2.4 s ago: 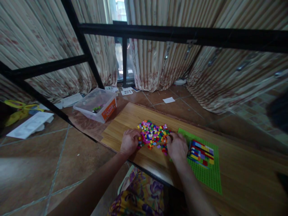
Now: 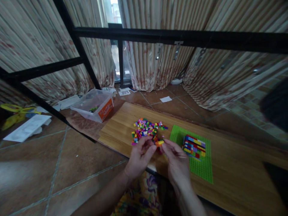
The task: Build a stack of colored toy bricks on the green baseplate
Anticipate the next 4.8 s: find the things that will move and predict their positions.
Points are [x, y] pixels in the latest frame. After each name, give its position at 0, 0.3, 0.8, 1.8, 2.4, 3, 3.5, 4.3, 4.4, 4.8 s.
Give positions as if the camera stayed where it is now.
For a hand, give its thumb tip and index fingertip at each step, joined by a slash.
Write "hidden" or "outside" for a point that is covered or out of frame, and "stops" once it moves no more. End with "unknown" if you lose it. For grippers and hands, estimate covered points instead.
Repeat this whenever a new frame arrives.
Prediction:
small yellow brick: [161, 142] hidden hidden [155, 150] [155, 150] hidden hidden hidden hidden hidden
small orange brick: [158, 144] [158, 152] [153, 152] hidden hidden hidden hidden hidden hidden hidden
left hand: [153, 146]/[153, 139] [159, 152]/[160, 155] [154, 151]/[154, 153] [156, 158]/[154, 158] [151, 145]/[154, 146] [147, 146]/[152, 146] stops
right hand: [164, 144]/[164, 140] [161, 153]/[160, 151] [158, 152]/[156, 154] [154, 157]/[152, 159] [162, 144]/[161, 142] [157, 152]/[153, 152] [200, 155]/[197, 153] [200, 155]/[196, 153] [200, 155]/[196, 152] [198, 160]/[192, 151]

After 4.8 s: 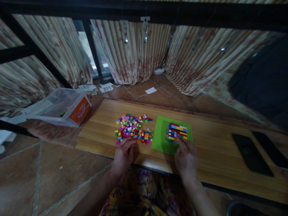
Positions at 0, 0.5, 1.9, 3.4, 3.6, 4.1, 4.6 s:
left hand: [133, 144]/[137, 144] [133, 144]/[137, 143] [121, 141]/[122, 138] [169, 143]/[177, 135] [170, 145]/[178, 136] [166, 147]/[179, 137] [172, 145]/[178, 138]
right hand: [181, 146]/[176, 138] [186, 143]/[180, 136] [189, 166]/[186, 159] [183, 142]/[180, 136] [182, 142]/[180, 136] [183, 144]/[182, 139] [181, 147]/[180, 141]

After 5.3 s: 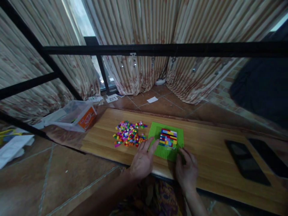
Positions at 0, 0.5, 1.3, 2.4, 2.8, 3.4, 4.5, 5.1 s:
small purple brick: hidden hidden hidden [149, 152] [178, 145] [177, 145] [175, 144] hidden
left hand: [148, 155]/[158, 140] [111, 145]/[113, 137] [117, 129]/[119, 126] [146, 157]/[146, 153] [140, 137]/[143, 137] [154, 144]/[161, 139] [166, 150]/[173, 143] [128, 144]/[129, 133]
right hand: [180, 155]/[179, 149] [158, 154]/[157, 149] [132, 136]/[129, 135] [150, 153]/[149, 151] [178, 146]/[177, 144] [178, 145]/[180, 143] [175, 143]/[176, 143] [153, 134]/[151, 133]

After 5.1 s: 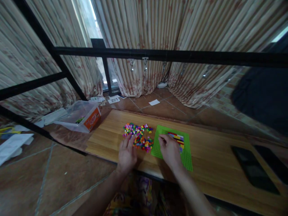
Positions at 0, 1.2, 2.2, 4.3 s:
left hand: [135, 147]/[136, 136] [132, 141]/[130, 134] [132, 141]/[129, 134] [137, 152]/[130, 136]
right hand: [161, 138]/[159, 137] [187, 153]/[185, 151] [187, 147]/[184, 148] unknown

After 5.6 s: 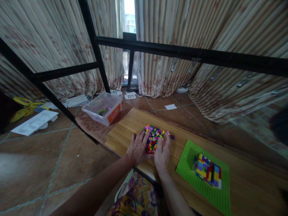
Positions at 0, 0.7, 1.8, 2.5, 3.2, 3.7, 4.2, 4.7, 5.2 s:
small orange brick: hidden hidden hidden hidden [167, 138] [232, 179] [213, 156] [202, 153] [201, 154]
left hand: [155, 155]/[150, 133] [156, 156]/[150, 133] [154, 147]/[148, 132] [152, 145]/[148, 132] [150, 142]/[146, 131] stops
right hand: [162, 139]/[165, 133] [168, 134]/[162, 132] [161, 135]/[159, 136] [147, 126]/[145, 128] [170, 138]/[165, 136] [232, 181]/[227, 177] [216, 159]/[211, 158] [205, 154]/[200, 153] [205, 154]/[199, 153]

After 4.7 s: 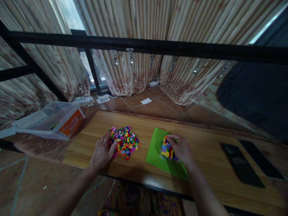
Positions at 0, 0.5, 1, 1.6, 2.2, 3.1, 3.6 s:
right hand: [168, 138]/[165, 138] [168, 137]/[165, 138] [167, 139]/[165, 139] [170, 140]/[168, 139] [148, 151]/[146, 149] [121, 138]/[120, 140] [158, 147]/[157, 145]

